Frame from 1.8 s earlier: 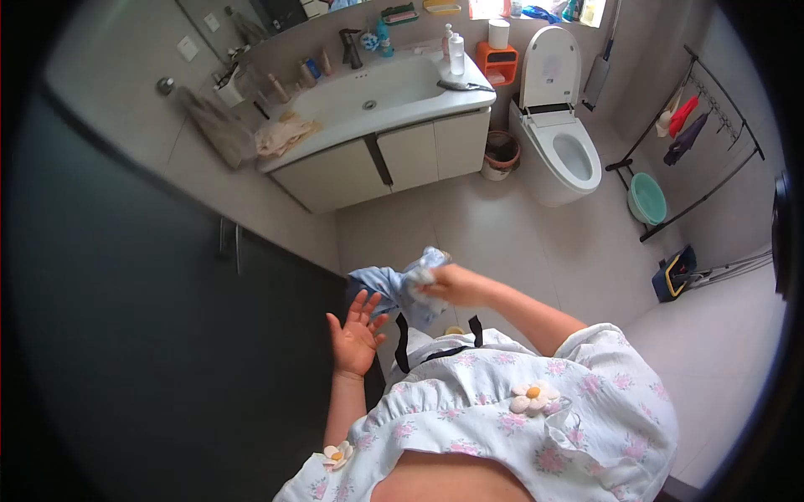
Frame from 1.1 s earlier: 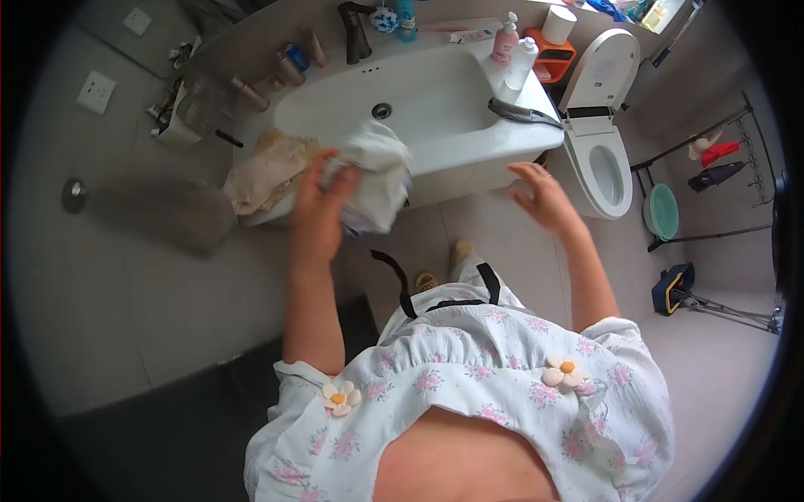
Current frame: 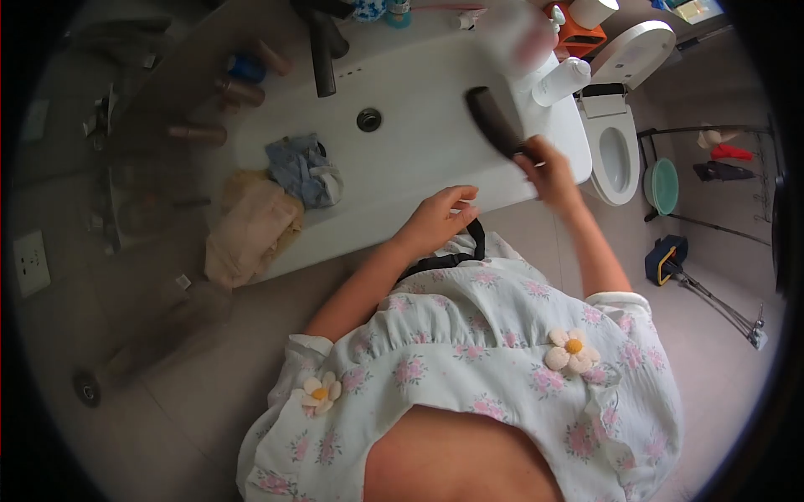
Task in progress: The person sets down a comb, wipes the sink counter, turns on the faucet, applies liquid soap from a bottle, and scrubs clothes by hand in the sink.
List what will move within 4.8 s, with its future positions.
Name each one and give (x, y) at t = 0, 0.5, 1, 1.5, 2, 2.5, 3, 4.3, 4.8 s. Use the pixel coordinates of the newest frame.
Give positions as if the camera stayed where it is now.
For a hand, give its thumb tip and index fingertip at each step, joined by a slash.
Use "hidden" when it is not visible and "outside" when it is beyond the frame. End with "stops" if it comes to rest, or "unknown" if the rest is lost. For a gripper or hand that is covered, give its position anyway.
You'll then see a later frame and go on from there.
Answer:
black comb: (499, 127) (411, 128) (338, 144) (89, 305) (72, 259) (78, 249) (130, 256) stops
left hand: (472, 210)/(472, 192) (410, 181)/(420, 187) (343, 204)/(357, 204) (120, 279)/(121, 264) (81, 246)/(86, 251) (84, 239)/(77, 252) (105, 263)/(94, 289) (221, 215)/(213, 206) (246, 198)/(237, 188)
right hand: (516, 159)/(521, 152) (429, 183)/(427, 165) (531, 147)/(537, 122) (515, 129)/(513, 109) (566, 163)/(571, 141) (565, 163)/(576, 143) (465, 139)/(470, 121) (485, 171)/(496, 155) (462, 210)/(464, 189)

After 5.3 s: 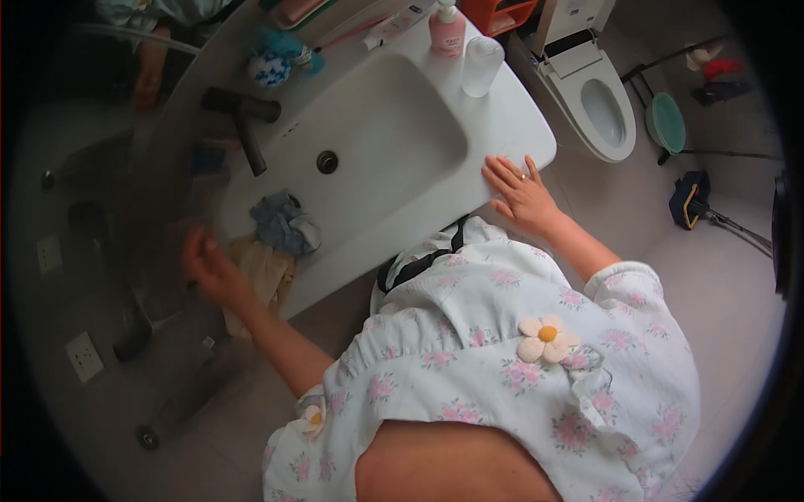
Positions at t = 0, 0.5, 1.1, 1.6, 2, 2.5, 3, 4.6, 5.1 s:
peach garment: (261, 276) (261, 276) (261, 276) (261, 276) (261, 276) (261, 276) (261, 276) (207, 293) (211, 285)
pale yellow garment: (284, 274) (284, 274) (284, 274) hidden hidden hidden hidden (199, 254) (235, 267)
left hand: (208, 242)/(198, 229) (89, 254)/(85, 237) (161, 194)/(154, 176) (195, 151)/(193, 132) (203, 168)/(200, 148) (203, 209)/(196, 189) (215, 220)/(207, 196) (225, 294)/(191, 277) (223, 291)/(193, 271)
right hand: (489, 201)/(484, 168) (475, 112)/(484, 88) (508, 148)/(505, 108) (507, 167)/(495, 130) (566, 89)/(562, 73) (589, 23)/(589, 23) (588, 9)/(585, 3) (170, 66)/(154, 58) (171, 52)/(154, 57)

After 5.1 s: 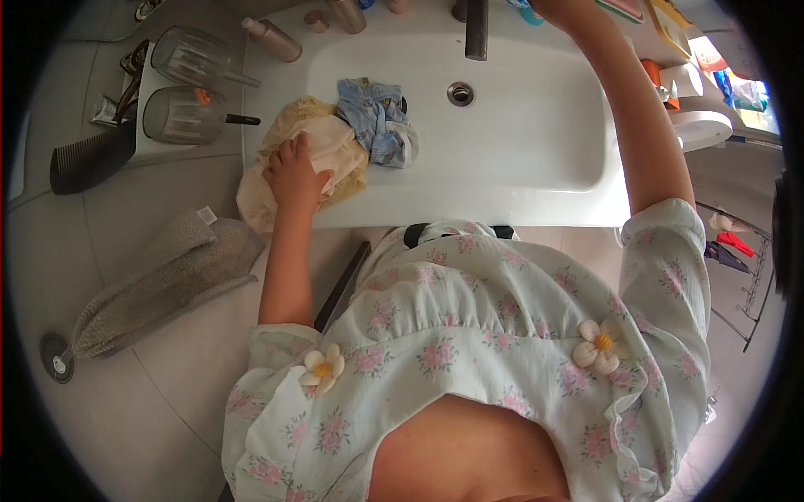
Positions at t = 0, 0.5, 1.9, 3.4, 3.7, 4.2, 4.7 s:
light blue garment: (377, 122) (377, 122) (380, 124) (472, 98) (472, 98) (467, 100) (436, 100)
peach garment: (305, 161) hidden (450, 92) (433, 58) (433, 58) (433, 58) (461, 121)
pale yellow garment: (342, 157) hidden (455, 139) (462, 136) (462, 136) (462, 136) (458, 142)

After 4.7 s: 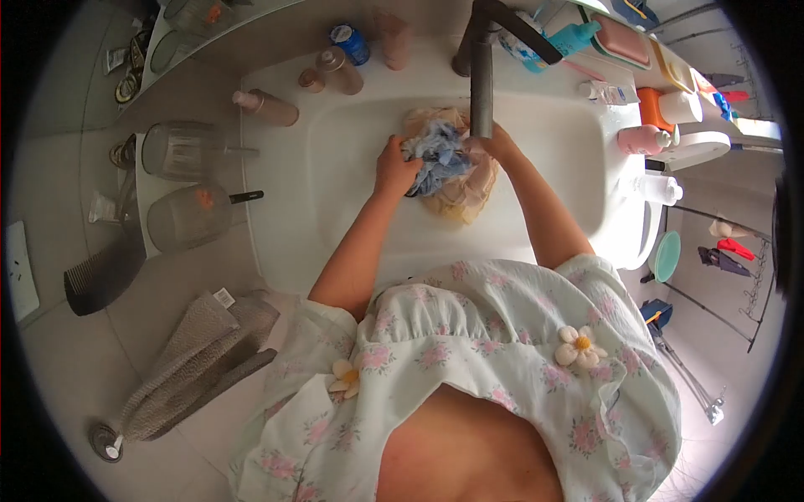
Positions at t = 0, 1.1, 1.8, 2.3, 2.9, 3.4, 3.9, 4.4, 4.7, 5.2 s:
light blue garment: (436, 156) (346, 166) (396, 172) (378, 174) (439, 190) (429, 201) (402, 218) stops
peach garment: (462, 182) (402, 176) (443, 179) (404, 165) (392, 162) stops
pale yellow garment: (460, 207) (439, 163) (502, 164) (466, 174) (508, 208) (486, 193) (486, 190) (477, 186) (478, 199) (457, 237)
left hand: (426, 161)/(412, 138) (363, 171)/(366, 162) (411, 181)/(408, 166) (393, 187)/(381, 165) (445, 205)/(433, 172) (438, 200)/(436, 178) (445, 190)/(439, 172) (448, 141)/(454, 139) (452, 159)/(451, 159) (492, 189)/(505, 195)
right hand: (462, 134)/(465, 123) (451, 178)/(451, 147) (516, 161)/(519, 136) (484, 158)/(479, 143) (535, 167)/(533, 164) (467, 139)/(461, 117) (473, 143)/(463, 120) (484, 150)/(484, 123) (494, 171)/(490, 152) (527, 199)/(529, 196)

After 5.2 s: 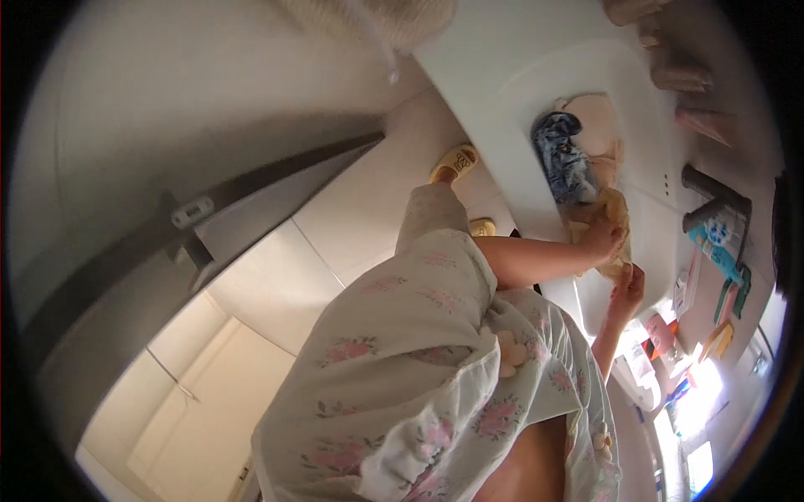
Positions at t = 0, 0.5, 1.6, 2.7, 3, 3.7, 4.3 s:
pale yellow garment: (604, 226) (606, 232) (667, 284) (608, 217) (601, 219) (614, 220) (624, 227)
left hand: (624, 231)/(616, 243) (628, 275)/(621, 262) (691, 258)/(694, 247) (646, 189)/(643, 190) (635, 190)/(637, 189) (648, 183)/(644, 184) (652, 198)/(647, 200)
right hand: (628, 267)/(624, 265) (639, 279)/(642, 270) (671, 314)/(679, 305) (662, 226)/(671, 227) (731, 280)/(743, 285) (728, 290)/(743, 297) (740, 291)/(733, 277)

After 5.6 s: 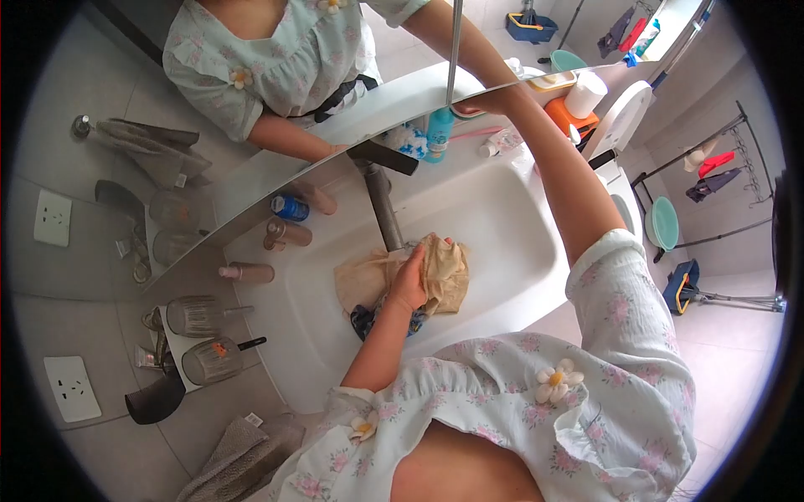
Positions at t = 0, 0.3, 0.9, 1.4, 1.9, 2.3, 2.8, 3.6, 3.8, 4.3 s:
pale yellow garment: (443, 272) (446, 274) (446, 273) (449, 260) (460, 296) (460, 284) (451, 311) (454, 279) (456, 280) (450, 275)
pink soap bar: (469, 109) (468, 110) (472, 107) (469, 168) (461, 246) (464, 234) (438, 274) (506, 114) (481, 101) (483, 118)
left hand: (423, 244)/(440, 238) (428, 244)/(444, 238) (420, 244)/(438, 237) (421, 233)/(445, 224) (423, 239)/(463, 232) (406, 251)/(462, 245) (395, 264)/(445, 247) (426, 268)/(442, 238) (461, 269)/(453, 240) (439, 255)/(438, 222)
right hand: (471, 101)/(467, 80) (466, 103)/(468, 77) (467, 102)/(468, 79) (487, 118)/(488, 98) (454, 253)/(461, 218) (450, 250)/(454, 216) (434, 266)/(440, 234) (518, 99)/(508, 93) (499, 81)/(497, 75) (473, 239)/(457, 251)

